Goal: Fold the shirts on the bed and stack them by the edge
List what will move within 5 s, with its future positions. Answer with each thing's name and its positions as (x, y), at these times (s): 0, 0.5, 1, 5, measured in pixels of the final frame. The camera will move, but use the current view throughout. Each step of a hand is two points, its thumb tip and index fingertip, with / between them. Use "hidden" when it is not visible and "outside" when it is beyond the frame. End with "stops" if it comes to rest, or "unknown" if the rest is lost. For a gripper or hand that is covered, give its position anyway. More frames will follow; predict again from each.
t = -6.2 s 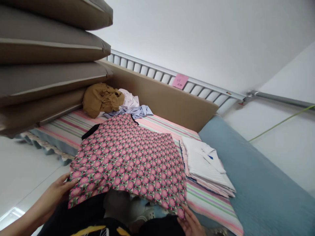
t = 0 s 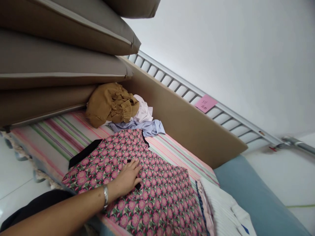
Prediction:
pink floral shirt with black collar: (143, 187) (140, 184) (137, 176) (130, 197)
left hand: (140, 179)/(142, 167) (143, 176)/(144, 167) (141, 164)/(142, 156) unknown

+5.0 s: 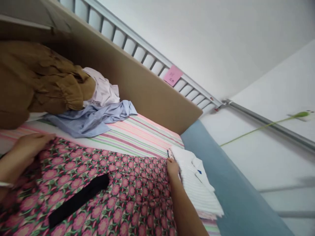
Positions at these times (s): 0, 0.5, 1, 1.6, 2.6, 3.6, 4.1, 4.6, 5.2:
pink floral shirt with black collar: (106, 190) (103, 191) (100, 191) (97, 194) (90, 196) (110, 192) (66, 209) (29, 205) (13, 212)
right hand: (165, 158)/(167, 159) (162, 157)/(165, 157) (166, 161)/(164, 159) (79, 190)/(82, 168) unknown

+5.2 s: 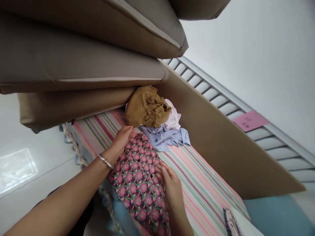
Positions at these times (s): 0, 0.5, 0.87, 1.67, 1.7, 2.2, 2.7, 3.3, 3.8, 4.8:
pink floral shirt with black collar: (140, 180) (146, 182) (173, 207) (181, 215) (182, 215) (182, 219) (178, 214) (186, 218) (177, 211) (175, 213)
left hand: (134, 128)/(135, 129) (138, 141)/(136, 137) (152, 153)/(149, 145) (151, 193)/(146, 195) (150, 195)/(146, 196) (151, 203)/(144, 202) unknown

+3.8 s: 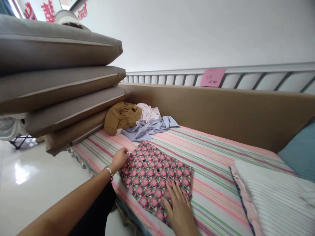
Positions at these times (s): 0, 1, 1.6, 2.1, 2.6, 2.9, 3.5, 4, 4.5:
left hand: (128, 154)/(128, 153) (128, 156)/(127, 158) (122, 161)/(122, 159) (121, 174)/(119, 170) (130, 149)/(126, 151) (129, 148)/(126, 149) (129, 164)/(128, 145) (118, 170)/(126, 158) (120, 175)/(128, 164)
right hand: (164, 197)/(167, 183) (176, 188)/(178, 179) (177, 192)/(178, 181) (166, 218)/(163, 195) (168, 210)/(166, 193) (176, 214)/(167, 192) (175, 209)/(169, 192) (176, 219)/(164, 195) (171, 217)/(161, 201)

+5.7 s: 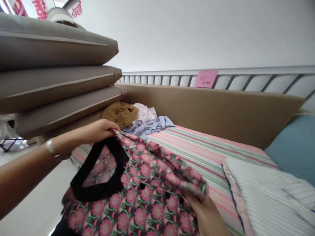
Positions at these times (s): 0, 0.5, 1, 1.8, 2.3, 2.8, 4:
pink floral shirt with black collar: (140, 193) (162, 195) (158, 200) (159, 199) stops
left hand: (117, 133)/(119, 138) (133, 152)/(134, 151) (121, 171)/(121, 172) (151, 181)/(152, 177) (133, 164)/(132, 159) (133, 163)/(132, 162) (139, 158)/(138, 162)
right hand: (181, 189)/(174, 180) (194, 183)/(197, 176) (180, 186)/(183, 175) (171, 183)/(168, 176) (167, 186)/(168, 178) (170, 188)/(170, 181) (180, 181)/(180, 176)

